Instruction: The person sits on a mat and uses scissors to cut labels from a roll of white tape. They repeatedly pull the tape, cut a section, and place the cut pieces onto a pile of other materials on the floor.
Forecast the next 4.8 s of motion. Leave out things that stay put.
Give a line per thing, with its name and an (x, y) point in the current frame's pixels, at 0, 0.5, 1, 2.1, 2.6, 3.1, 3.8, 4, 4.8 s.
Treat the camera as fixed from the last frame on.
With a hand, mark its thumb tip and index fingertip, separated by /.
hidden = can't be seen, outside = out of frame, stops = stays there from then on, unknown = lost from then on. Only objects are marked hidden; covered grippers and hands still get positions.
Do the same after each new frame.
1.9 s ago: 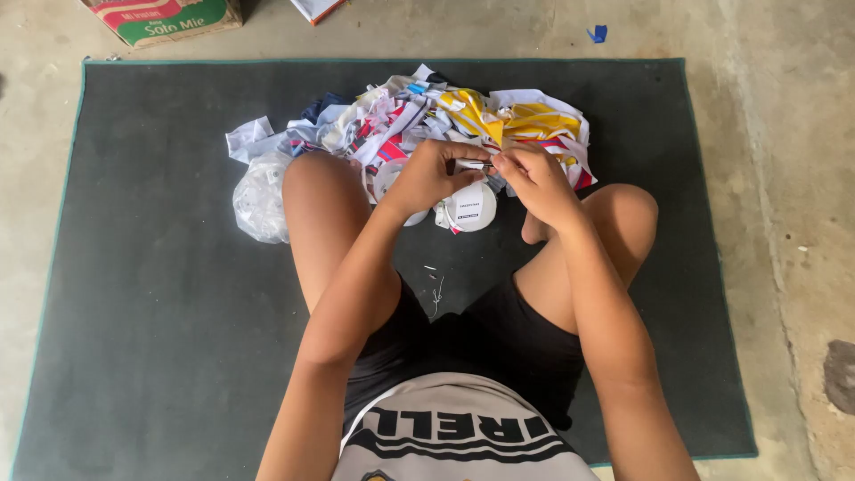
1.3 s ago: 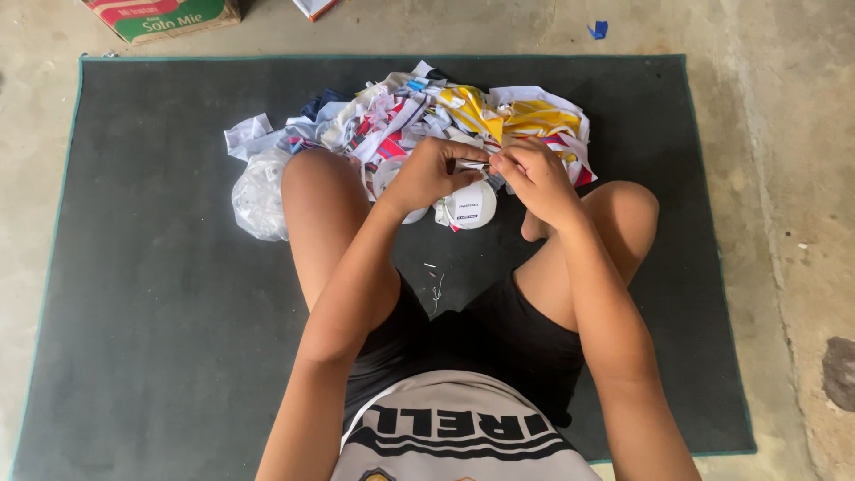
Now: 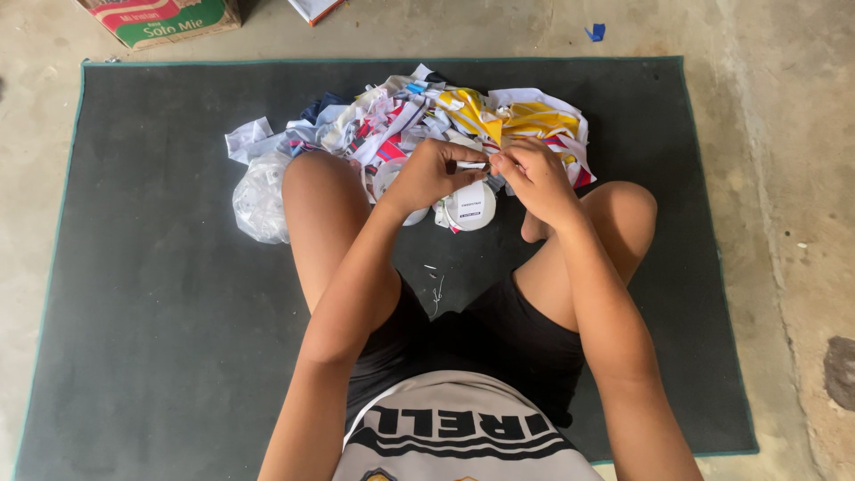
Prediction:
left hand: (486, 178)/(492, 161) (481, 173)/(492, 150) (487, 166)/(499, 136) (485, 178)/(497, 145) (492, 175)/(503, 137) stops

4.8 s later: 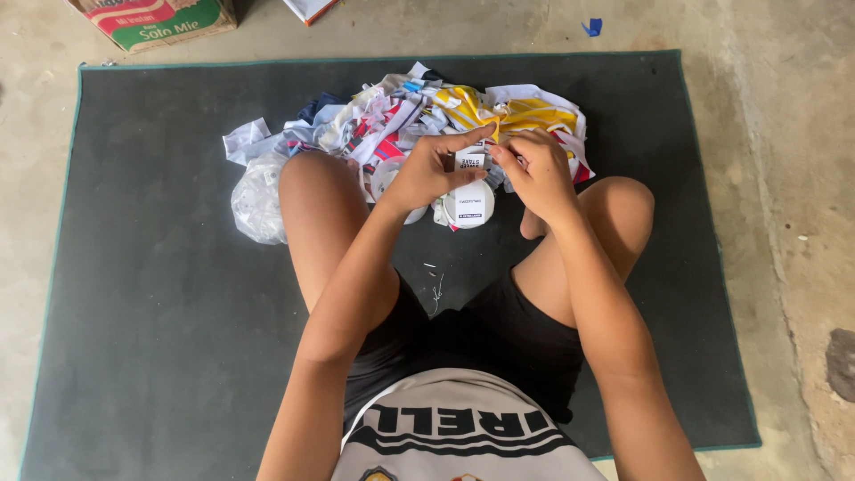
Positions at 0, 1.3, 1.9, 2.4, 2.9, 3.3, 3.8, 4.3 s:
small thread snips with red and green handles: (493, 147) (492, 147) (493, 148) (492, 149) (517, 149) (535, 124) (560, 116) (549, 130)
white printed label strip: (470, 176) (470, 178) (471, 180) (471, 181) (473, 176) (493, 142) (509, 142) (488, 148)
cut white label: hidden hidden hidden hidden hidden (473, 193) (410, 167) (404, 184)
left hand: (485, 175)/(492, 133) (488, 176)/(496, 132) (488, 177)/(498, 134) (489, 179)/(497, 132) (489, 175)/(495, 120) (486, 172)/(472, 90) (414, 160)/(403, 150) (403, 179)/(386, 167)
right hand: (490, 147)/(498, 158) (486, 149)/(495, 158) (484, 150)/(494, 159) (483, 150)/(495, 159) (488, 149)/(492, 151) (497, 125)/(504, 134) (523, 110)/(527, 128) (509, 131)/(514, 139)

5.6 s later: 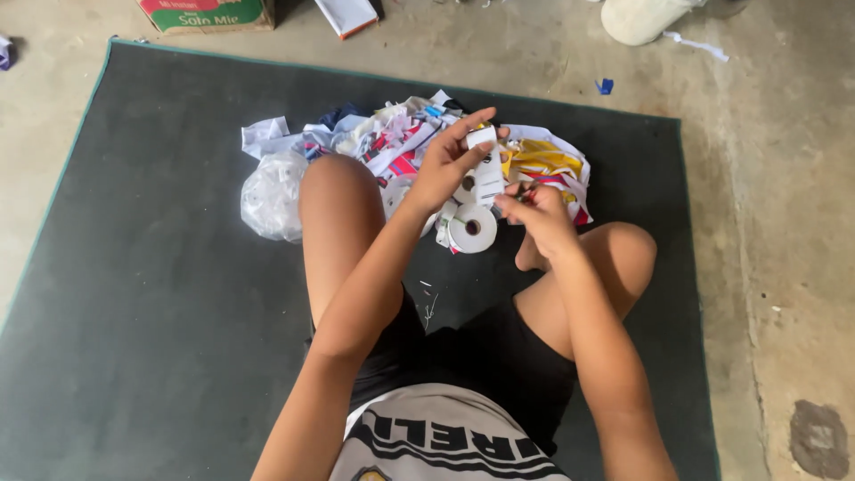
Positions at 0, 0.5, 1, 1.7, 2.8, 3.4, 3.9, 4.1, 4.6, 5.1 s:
small thread snips with red and green handles: (521, 196) (546, 189) (533, 196) (562, 168) (530, 189) stops
white printed label strip: (486, 166) (483, 166) (486, 167) (489, 168) (502, 211) stops
left hand: (490, 146)/(490, 107) (483, 155)/(485, 112) (481, 154)/(476, 119) (488, 170)/(491, 116) (503, 217)/(521, 175) (500, 219)/(516, 175) (498, 220)/(515, 179) (496, 220)/(513, 178) stops
right hand: (497, 198)/(503, 195) (519, 191)/(516, 184) (507, 198)/(510, 202) (581, 154)/(537, 169) (545, 176)/(533, 196) stops

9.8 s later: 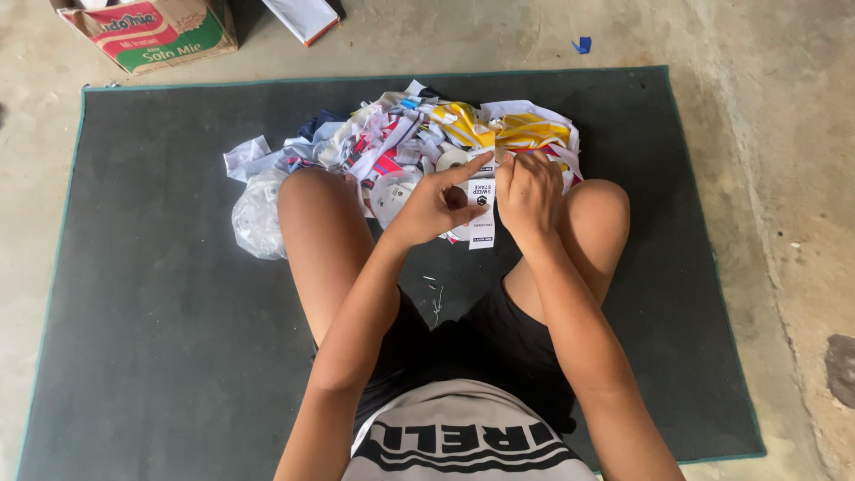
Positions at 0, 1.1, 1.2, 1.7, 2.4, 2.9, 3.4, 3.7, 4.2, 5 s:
small thread snips with red and green handles: (500, 171) (568, 155) (586, 152) (600, 156) (581, 172) (568, 185) (574, 166) (529, 143) (497, 187) (476, 194)
white printed label strip: (481, 202) (512, 161) (525, 161) (533, 162) (518, 164) (508, 170) (528, 146) (493, 128) (461, 161) (431, 147)
cut white label: hidden (460, 202) (439, 186) (389, 204) (395, 203) (401, 201) hidden hidden hidden hidden
left hand: (478, 212)/(486, 160) (452, 189)/(451, 145) (431, 178)/(428, 147) (381, 210)/(383, 195) (394, 207)/(393, 193) (401, 208)/(394, 191) (478, 111)/(466, 100) (456, 118)/(472, 130) (458, 158)/(459, 144) (420, 125)/(381, 78)
right hand: (507, 154)/(509, 178) (535, 142)/(538, 149) (551, 136)/(555, 144) (562, 141)/(564, 147) (537, 165)/(535, 164) (523, 177)/(523, 172) (545, 149)/(552, 149) (492, 145)/(498, 145) (462, 186)/(467, 189) (455, 204)/(466, 208)

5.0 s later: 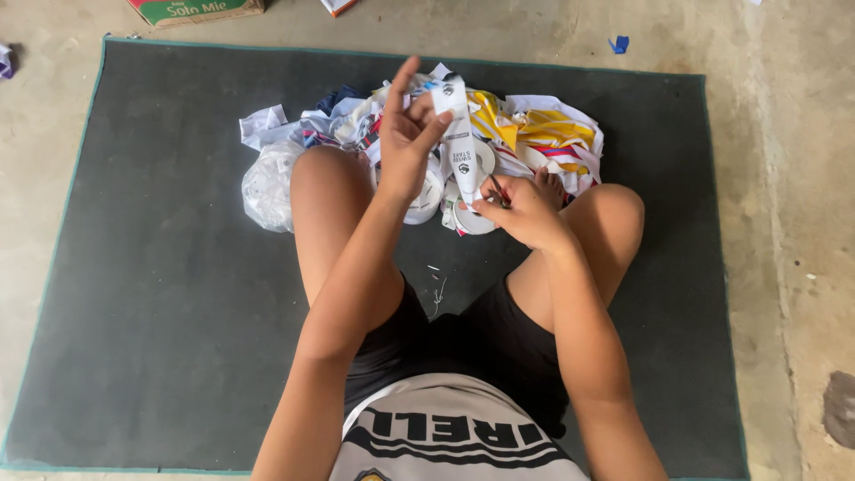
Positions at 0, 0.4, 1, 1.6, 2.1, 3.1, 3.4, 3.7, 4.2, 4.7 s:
small thread snips with red and green handles: (498, 194) (515, 195) (536, 173) (555, 166) (541, 178) (522, 186) (556, 189) (535, 184) (529, 181) (534, 136)
white printed label strip: (458, 140) (450, 143) (491, 144) (494, 168) (495, 153) (449, 145) (444, 165) (428, 180) (465, 179) (479, 159)
left hand: (449, 116)/(415, 62) (440, 120)/(401, 57) (480, 141)/(467, 74) (483, 153)/(487, 131) (484, 139)/(481, 95) (451, 133)/(442, 93) (444, 138)/(442, 121) (430, 167)/(430, 144) (470, 170)/(472, 139) (481, 163)/(477, 116)
right hand: (475, 201)/(486, 207) (477, 192)/(475, 196) (492, 178)/(498, 190) (514, 168)/(514, 171) (505, 184)/(508, 182) (521, 175)/(509, 186) (571, 166)/(533, 184) (551, 162)/(514, 184) (546, 144)/(508, 176) (544, 106)/(531, 145)

